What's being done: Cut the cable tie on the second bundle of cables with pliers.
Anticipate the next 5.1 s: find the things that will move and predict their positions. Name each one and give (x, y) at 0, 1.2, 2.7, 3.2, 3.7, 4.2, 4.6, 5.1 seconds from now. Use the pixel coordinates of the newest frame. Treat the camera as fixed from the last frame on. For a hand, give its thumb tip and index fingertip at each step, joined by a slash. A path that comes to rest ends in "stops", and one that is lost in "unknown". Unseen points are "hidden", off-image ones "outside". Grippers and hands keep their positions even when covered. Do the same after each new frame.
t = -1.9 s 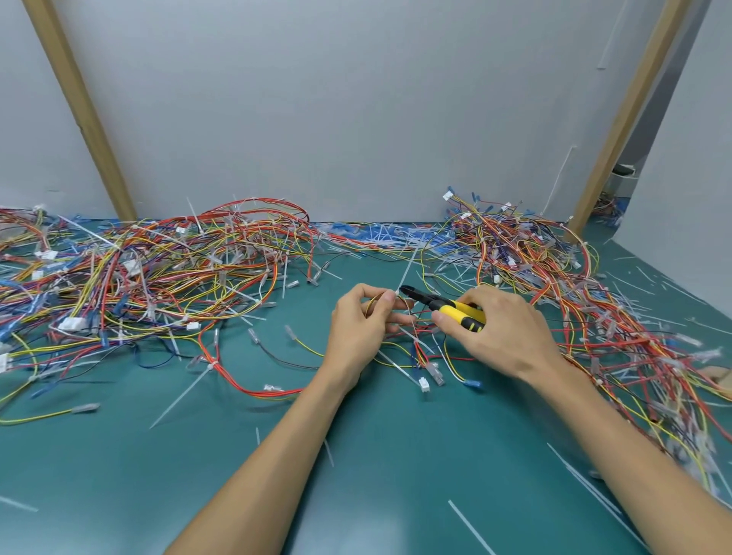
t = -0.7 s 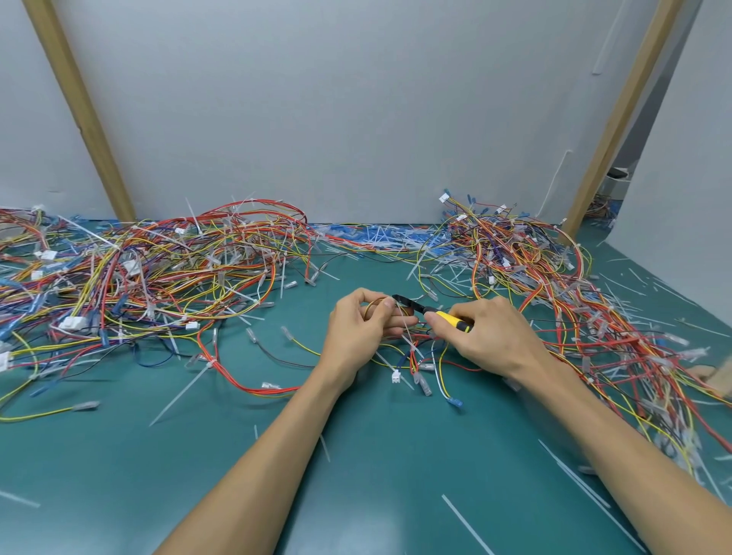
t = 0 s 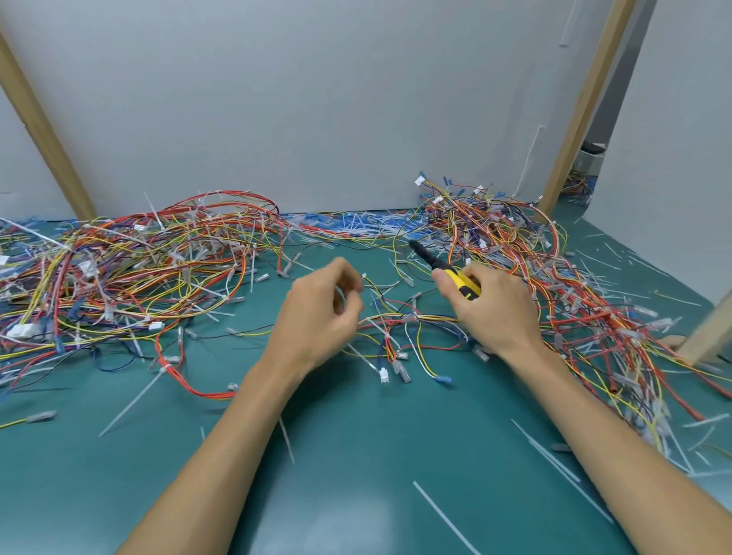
yellow and black cutting pliers: (450, 274) (429, 292) (425, 286) (438, 286) (429, 297) (421, 306) (420, 320) (421, 321)
multicolored cable bundle with connectors: (387, 320) (396, 303) (385, 305) (383, 302) (381, 302) (380, 308) (382, 320) (383, 321)
left hand: (355, 295)/(361, 289) (389, 296)/(380, 309) (370, 300)/(368, 307) (369, 298)/(365, 307) (369, 298)/(366, 305) (368, 304)/(368, 309) (367, 313)/(368, 316) (367, 315)/(368, 323)
right hand: (439, 270)/(464, 293) (421, 272)/(422, 307) (407, 289)/(418, 307) (441, 306)/(454, 282) (441, 317)/(441, 289) (426, 318)/(436, 304) (438, 332)/(452, 332) (440, 333)/(452, 334)

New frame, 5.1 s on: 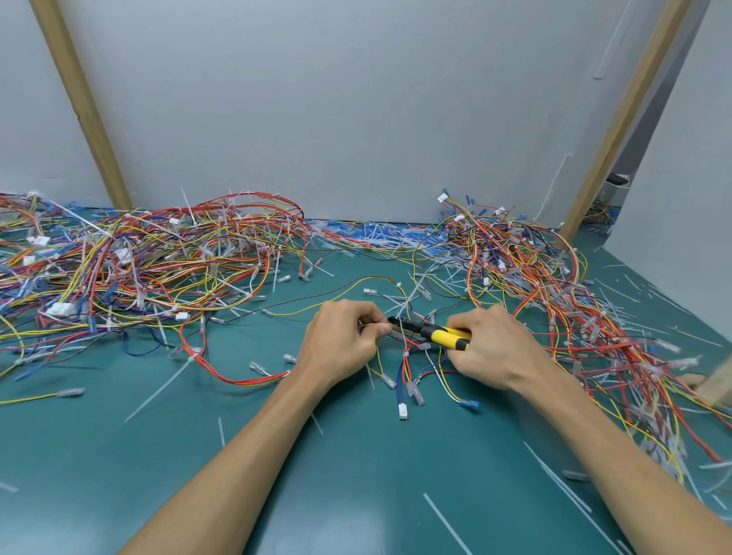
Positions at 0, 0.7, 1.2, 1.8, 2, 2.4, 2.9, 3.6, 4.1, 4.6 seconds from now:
yellow and black cutting pliers: (438, 335) (456, 307) (451, 309) (444, 313) (456, 301) (461, 297) (458, 299) (457, 298) (460, 298) (449, 312)
multicolored cable bundle with connectors: (400, 332) (405, 325) (405, 321) (411, 318) (415, 312) (417, 309) (419, 310) (412, 320) (410, 317) (403, 317)
left hand: (385, 324)/(386, 332) (387, 319)/(387, 325) (386, 316)/(385, 322) (396, 311)/(393, 315) (401, 308)/(401, 295) (435, 345)/(412, 339) (409, 319)/(405, 318) (393, 309)/(399, 320) (385, 307)/(393, 320) (380, 306)/(386, 317)
right hand: (456, 349)/(468, 351) (452, 324)/(461, 321) (440, 320)/(454, 324) (425, 327)/(443, 327) (433, 315)/(452, 322) (437, 309)/(457, 321) (437, 309)/(449, 319) (440, 308)/(450, 320) (452, 311)/(464, 306) (462, 332)/(460, 303)

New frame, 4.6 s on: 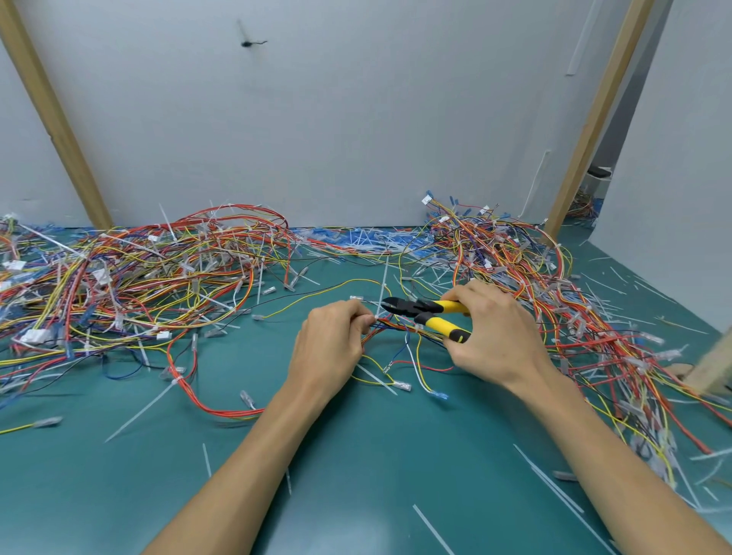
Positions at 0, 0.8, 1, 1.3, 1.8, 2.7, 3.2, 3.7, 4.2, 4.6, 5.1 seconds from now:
yellow and black cutting pliers: (435, 316) (427, 323) (426, 329) (428, 333) (428, 333) (429, 334) (429, 333) (439, 302) (450, 295) (490, 278) (486, 281)
multicolored cable bundle with connectors: (389, 324) (381, 327) (381, 328) (382, 332) (381, 332) (384, 333) (384, 331) (395, 326) (412, 320) (423, 301) (422, 302)
left hand: (365, 314)/(372, 325) (367, 314)/(373, 321) (365, 316)/(372, 323) (367, 318)/(375, 328) (366, 320)/(375, 331) (365, 320)/(375, 331) (365, 319)/(374, 331) (376, 314)/(383, 324) (392, 314)/(387, 295) (385, 336)/(394, 307) (388, 326)/(392, 310)
right hand: (449, 335)/(445, 306) (440, 340)/(438, 316) (437, 342)/(439, 333) (441, 346)/(450, 344) (444, 349)/(455, 349) (444, 346)/(457, 350) (444, 348)/(456, 352) (421, 313)/(437, 320) (430, 313)/(448, 319) (457, 294)/(473, 301) (455, 297)/(466, 302)

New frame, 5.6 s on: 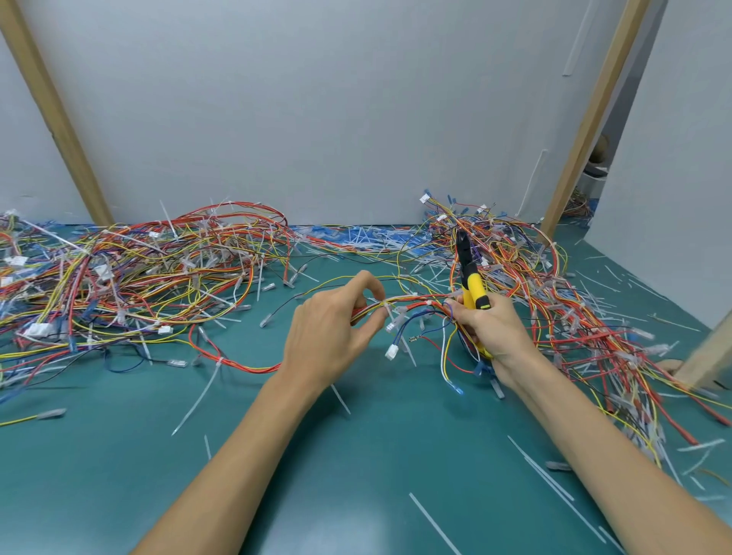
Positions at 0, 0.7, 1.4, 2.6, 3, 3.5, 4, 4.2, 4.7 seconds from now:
yellow and black cutting pliers: (472, 281) (466, 283) (464, 288) (428, 308) (421, 312) (419, 320) (422, 327) stops
multicolored cable bundle with connectors: (414, 301) (413, 303) (410, 302) (391, 312) (389, 315) (389, 321) (390, 324) stops
left hand: (386, 308)/(377, 298) (382, 311)/(372, 320) (375, 301)/(378, 337) (354, 295)/(352, 309) (362, 301)/(359, 314) (368, 305)/(365, 314) (370, 308)/(367, 317) (371, 311)/(367, 319) (374, 313)/(368, 323)
right hand: (445, 300)/(447, 302) (438, 305)/(452, 308) (437, 299)/(448, 302) (431, 325)/(442, 301) (430, 330)/(435, 306) (431, 333)/(437, 322) (429, 342)/(443, 335) (432, 341)/(442, 334) (439, 346)/(445, 341)

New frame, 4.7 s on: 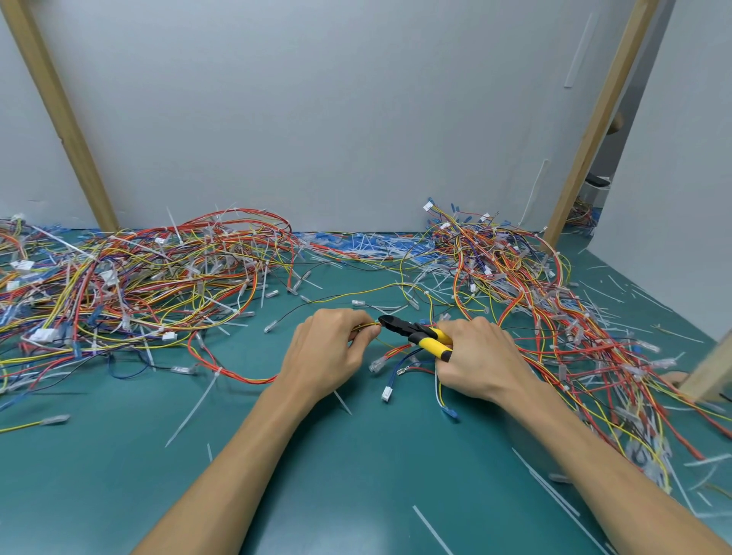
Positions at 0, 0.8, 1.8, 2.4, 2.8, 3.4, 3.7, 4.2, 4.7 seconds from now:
yellow and black cutting pliers: (428, 339) (440, 317) (486, 291) (484, 292) (492, 290) (473, 296) (448, 315) (448, 307) (432, 322)
multicolored cable bundle with connectors: (396, 335) (403, 319) (417, 299) (417, 303) (414, 299) (403, 283) (389, 293) (390, 309) (392, 314)
left hand: (378, 322)/(372, 332) (378, 316)/(375, 324) (381, 329)/(372, 319) (377, 308)/(372, 342) (371, 330)/(364, 321) (346, 290)/(365, 296) (350, 287)/(357, 289) (360, 307)/(363, 306) (377, 313)/(373, 316)
right hand: (443, 355)/(449, 350) (426, 325)/(431, 312) (462, 299)/(479, 320) (460, 300)/(479, 323) (468, 299)/(485, 320) (456, 309)/(477, 326) (445, 327)/(462, 328) (449, 329)/(464, 301) (432, 339)/(436, 312)

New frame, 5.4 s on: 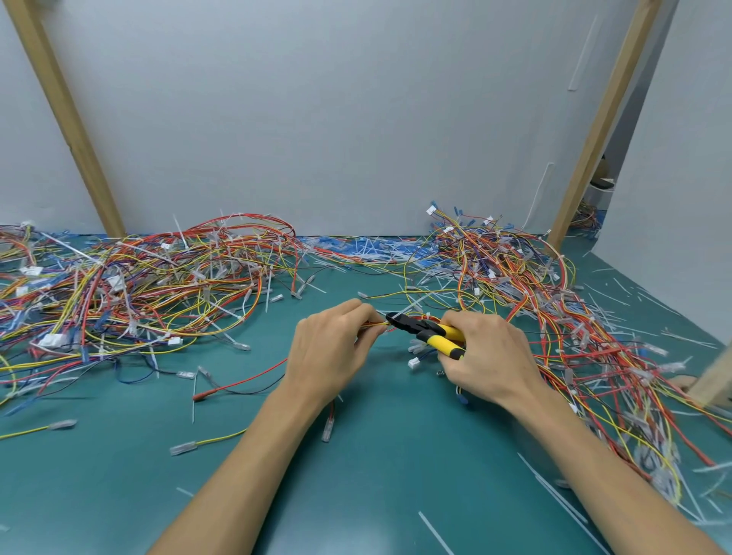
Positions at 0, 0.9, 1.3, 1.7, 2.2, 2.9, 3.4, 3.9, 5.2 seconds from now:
yellow and black cutting pliers: (436, 335) (433, 342) (432, 343) (431, 343) (436, 331) (454, 306) (472, 304) (467, 305) (431, 331)
multicolored cable bundle with connectors: (392, 324) (392, 327) (393, 327) (392, 328) (400, 325) (402, 306) (410, 308) (409, 310) (380, 335)
left hand: (385, 322)/(380, 324) (382, 327)/(378, 332) (381, 328)/(377, 333) (383, 329)/(378, 334) (395, 328)/(394, 327) (361, 308)/(388, 313) (391, 330)/(390, 322) (384, 314)/(386, 342) (352, 295)/(345, 290)
right hand: (440, 347)/(452, 344) (456, 361)/(453, 354) (457, 364)/(449, 354) (457, 366)/(445, 354) (441, 350)/(424, 333) (444, 338)/(434, 299) (455, 335)/(447, 302) (451, 336)/(445, 305) (439, 350)/(426, 323)

